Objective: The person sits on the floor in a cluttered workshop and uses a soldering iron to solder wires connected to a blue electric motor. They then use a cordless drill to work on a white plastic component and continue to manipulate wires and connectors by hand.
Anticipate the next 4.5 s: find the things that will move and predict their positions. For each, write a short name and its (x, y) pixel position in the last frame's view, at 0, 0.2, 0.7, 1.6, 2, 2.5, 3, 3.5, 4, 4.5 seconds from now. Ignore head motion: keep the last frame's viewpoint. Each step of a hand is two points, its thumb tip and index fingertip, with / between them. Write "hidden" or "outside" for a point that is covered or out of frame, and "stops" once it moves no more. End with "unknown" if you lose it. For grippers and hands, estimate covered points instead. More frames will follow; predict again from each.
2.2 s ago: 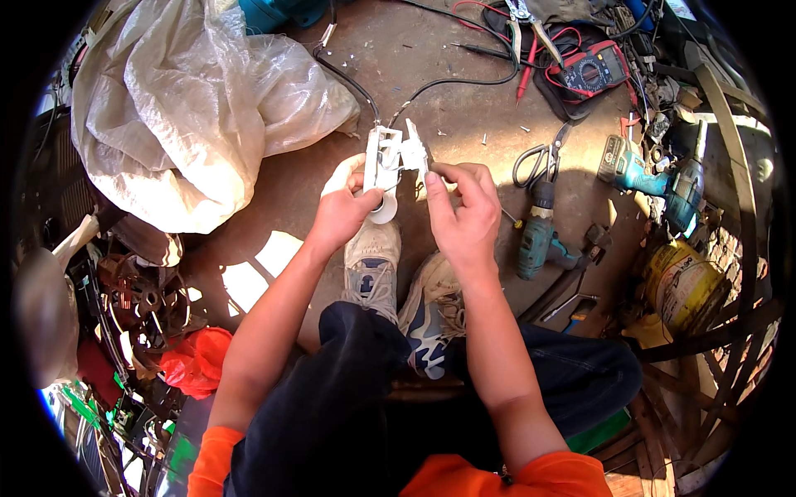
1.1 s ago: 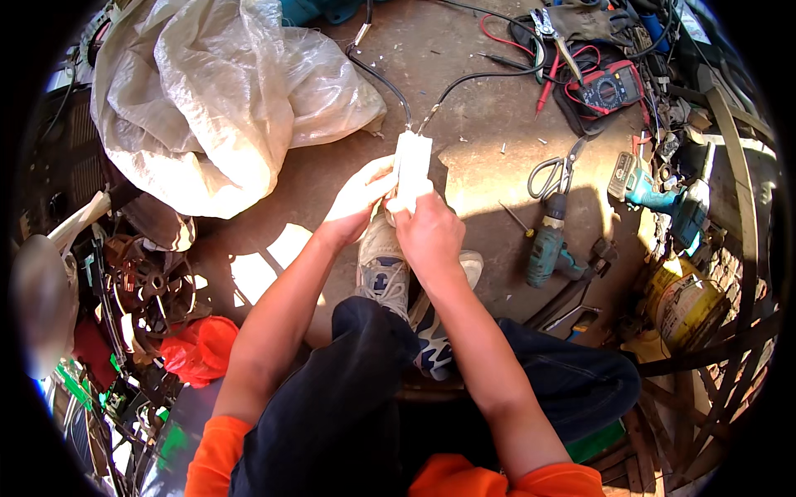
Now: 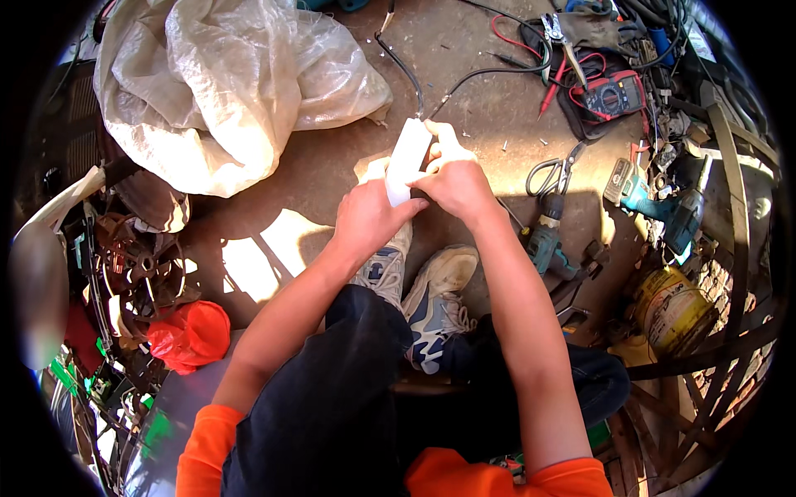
white plastic switch housing: (405, 162) (398, 159) (412, 162) (414, 153) stops
small silver screw: (504, 145) (504, 145) (504, 145) (504, 145) (504, 145) (502, 144) (500, 143) (498, 142) (464, 133) (426, 134)
left hand: (415, 204)/(394, 173) (408, 190)/(382, 171) (414, 192)/(388, 171) (418, 181)/(399, 168) (418, 170)/(409, 152) (423, 166)/(400, 152) (426, 169)/(402, 149) stops
right hand: (413, 179)/(430, 125) (411, 174)/(424, 129) (418, 169)/(439, 134) (417, 160)/(434, 135) (421, 149)/(433, 134) (471, 150)/(479, 135) (501, 146)/(502, 140) (502, 155)/(506, 143) (472, 143)/(474, 138) (434, 142)/(432, 135)

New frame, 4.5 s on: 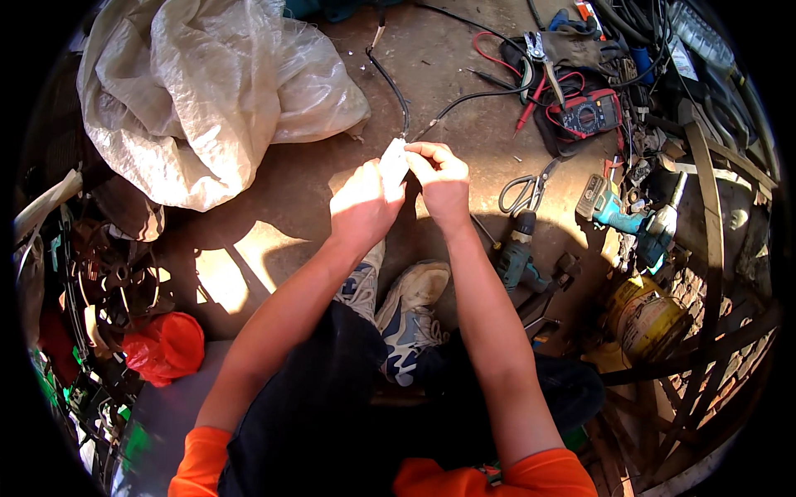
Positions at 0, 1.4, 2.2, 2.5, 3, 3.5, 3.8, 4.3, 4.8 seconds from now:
white plastic switch cover: (394, 159) (396, 162) (404, 162) (406, 161) (405, 161) (408, 160) stops
teal cordless drill: (516, 258) (516, 258) (516, 258) (516, 258) (513, 262) (546, 274) (523, 290) (469, 286) (469, 282)
right hand: (410, 158)/(408, 150) (515, 161)/(518, 161) (390, 192)/(400, 195) (395, 186)/(401, 183) (520, 284)/(529, 247) (528, 300)/(540, 275) (507, 327)/(523, 292) (470, 318)/(488, 269) (469, 314)/(486, 269)

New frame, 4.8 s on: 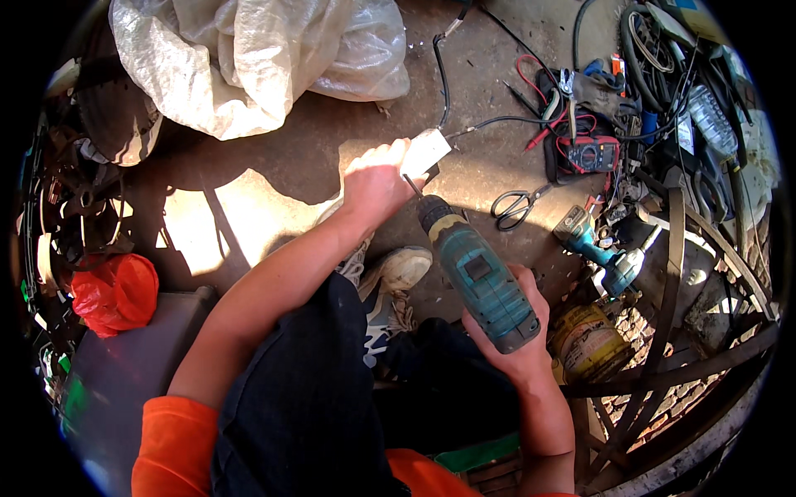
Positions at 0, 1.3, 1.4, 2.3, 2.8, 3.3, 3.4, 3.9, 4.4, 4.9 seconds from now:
teal cordless drill: (481, 276) (492, 257) (491, 256) (484, 253) (482, 249) (548, 257) (544, 257) (533, 255) (527, 253) (524, 250)
left hand: (422, 178)/(405, 144) (424, 178)/(406, 150) (424, 179)/(406, 148) (427, 177)/(404, 152) (424, 178)/(404, 162) (429, 171)/(411, 152) (434, 174)/(413, 154) stops
right hand: (468, 306)/(494, 267) (489, 290)/(511, 257) (488, 290)/(509, 256) (487, 286)/(502, 245) (485, 281)/(505, 242) (530, 289)/(539, 269) (523, 289)/(534, 269) (512, 287)/(524, 264) (503, 283)/(511, 261) (500, 280)/(511, 255)

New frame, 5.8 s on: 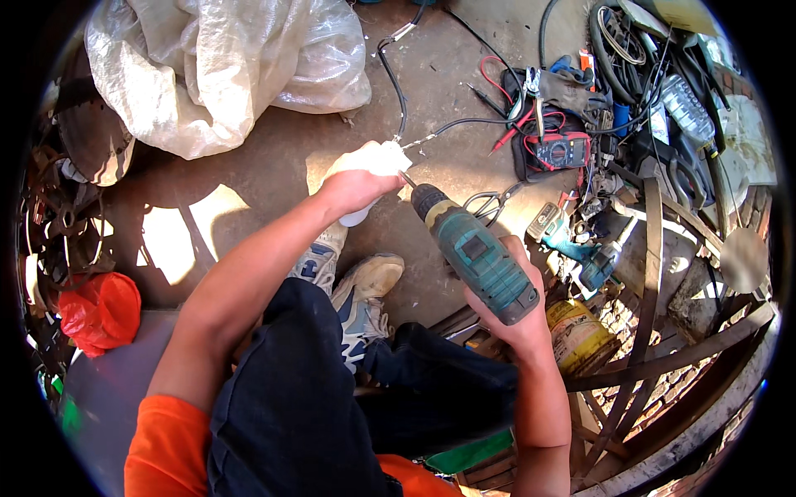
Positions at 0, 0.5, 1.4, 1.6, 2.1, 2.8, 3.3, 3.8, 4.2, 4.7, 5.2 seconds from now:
white plastic switch housing: (383, 168) (383, 174) (396, 181) (401, 183) (415, 183) stops
white plastic switch cover: (391, 159) (387, 163) (394, 171) (397, 174) (408, 173) stops
teal cordless drill: (478, 257) (520, 272) (485, 255) (495, 257) (497, 259) stops
translucent white plastic sack: (215, 66) (215, 66) (215, 66) (215, 66) (215, 66) (215, 66) outside outside outside stops
black motor cable with white-sleeved leads: (414, 21) (414, 21) (414, 21) (414, 21) (414, 21) (414, 21) (414, 21) (414, 21) (414, 21) (428, 12) (428, 10)
left hand: (401, 177)/(385, 158) (382, 201)/(367, 175) (394, 213)/(374, 172) (390, 221)/(378, 173) (354, 191)/(356, 146) (359, 58)/(377, 36) (311, 97)/(331, 53) (205, 155)/(219, 137) (362, 60)/(379, 38) (393, 39)/(406, 44) (412, 65)/(412, 63)
right hand: (470, 282)/(487, 258) (500, 302)/(543, 261) (485, 279)/(505, 257) (487, 263)/(500, 251) (534, 325)/(551, 284) (471, 337)/(484, 307) (479, 269)/(487, 233) (500, 259)/(508, 226) (462, 187)/(457, 179) (400, 90)/(395, 94) (417, 82)/(387, 98)

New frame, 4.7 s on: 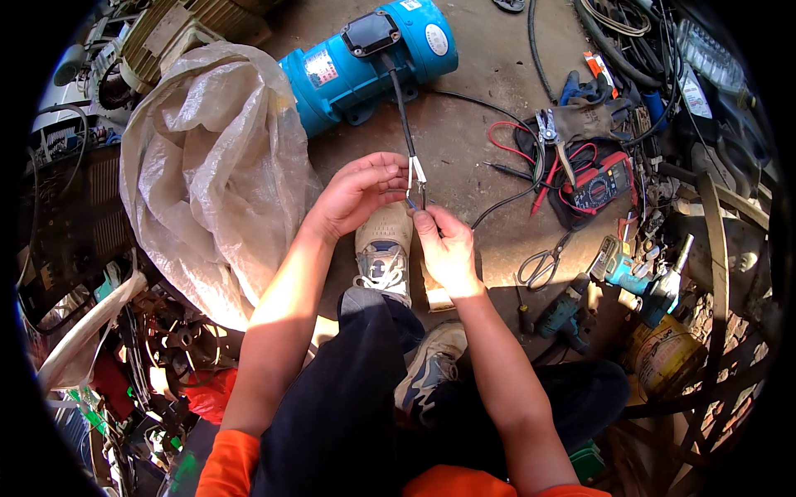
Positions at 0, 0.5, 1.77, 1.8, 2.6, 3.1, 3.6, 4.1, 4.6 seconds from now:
short black switch cable: (422, 207) (422, 204) (421, 226) stops
left hand: (391, 169)/(407, 163) (414, 192)/(415, 187) (419, 194)/(417, 184) (419, 194)/(417, 184) (412, 198)/(415, 188) (406, 195)/(410, 197) (400, 192)/(408, 199) (403, 196)/(409, 202) (404, 198)/(412, 200)
right hand: (414, 215)/(415, 213) (426, 203)/(410, 218) (429, 187)/(432, 190) (431, 188)/(433, 192) (418, 165)/(411, 171) (416, 159)/(413, 170) (401, 167)/(401, 181) stops

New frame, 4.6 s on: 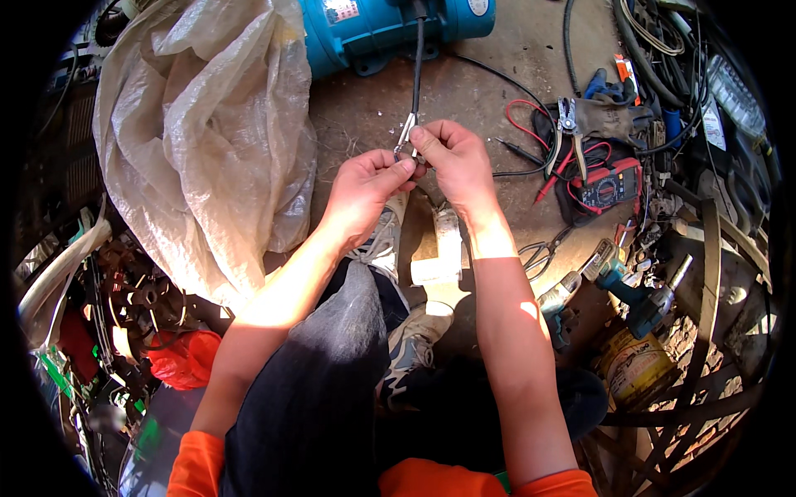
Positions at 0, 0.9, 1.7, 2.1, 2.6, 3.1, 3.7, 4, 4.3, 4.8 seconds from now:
left hand: (408, 161)/(415, 164) (411, 159)/(413, 159) (408, 148)/(412, 145) (406, 150)/(408, 145) (406, 148)/(408, 143) (406, 149)/(407, 145) (409, 149)/(409, 147) stops
right hand: (414, 130)/(412, 142) (419, 124)/(418, 139) (417, 124)/(414, 134) (426, 125)/(426, 127) (421, 150)/(424, 146) (422, 149)/(425, 144) (421, 151)/(428, 144) (420, 148)/(427, 135) (421, 148)/(430, 134) (422, 159)/(430, 150)

